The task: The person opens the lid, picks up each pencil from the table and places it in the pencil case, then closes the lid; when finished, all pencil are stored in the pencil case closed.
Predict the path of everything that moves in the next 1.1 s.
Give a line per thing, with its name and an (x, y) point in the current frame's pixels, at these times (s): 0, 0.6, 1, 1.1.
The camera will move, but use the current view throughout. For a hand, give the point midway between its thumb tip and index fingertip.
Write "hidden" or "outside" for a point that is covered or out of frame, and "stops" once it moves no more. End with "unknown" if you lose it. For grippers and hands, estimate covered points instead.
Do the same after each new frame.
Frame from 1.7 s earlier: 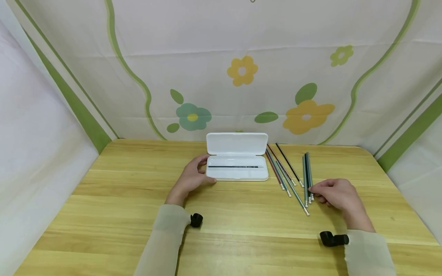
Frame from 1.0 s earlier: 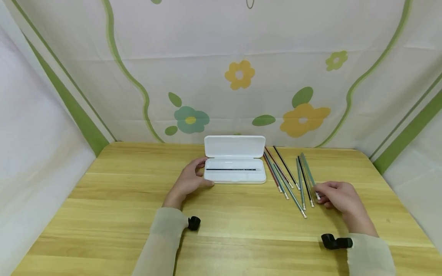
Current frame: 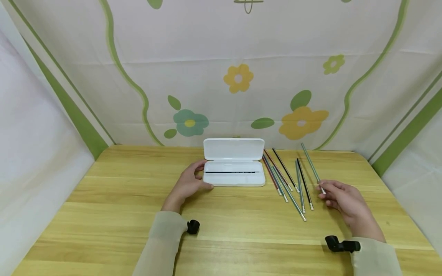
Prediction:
green pencil: (313, 168) (310, 163) (296, 147) (291, 145)
right hand: (320, 184) (319, 180) (308, 168) (305, 166)

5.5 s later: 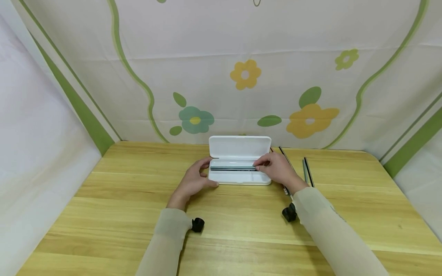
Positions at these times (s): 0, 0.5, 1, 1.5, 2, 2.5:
right hand: (256, 168) (256, 168) (257, 165) (265, 163) (277, 160) (291, 159)

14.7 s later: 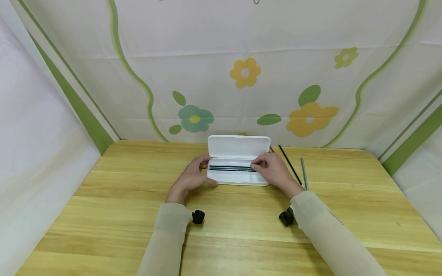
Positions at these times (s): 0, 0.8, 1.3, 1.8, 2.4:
right hand: (252, 167) (254, 167) (259, 165) (280, 160) (307, 159)

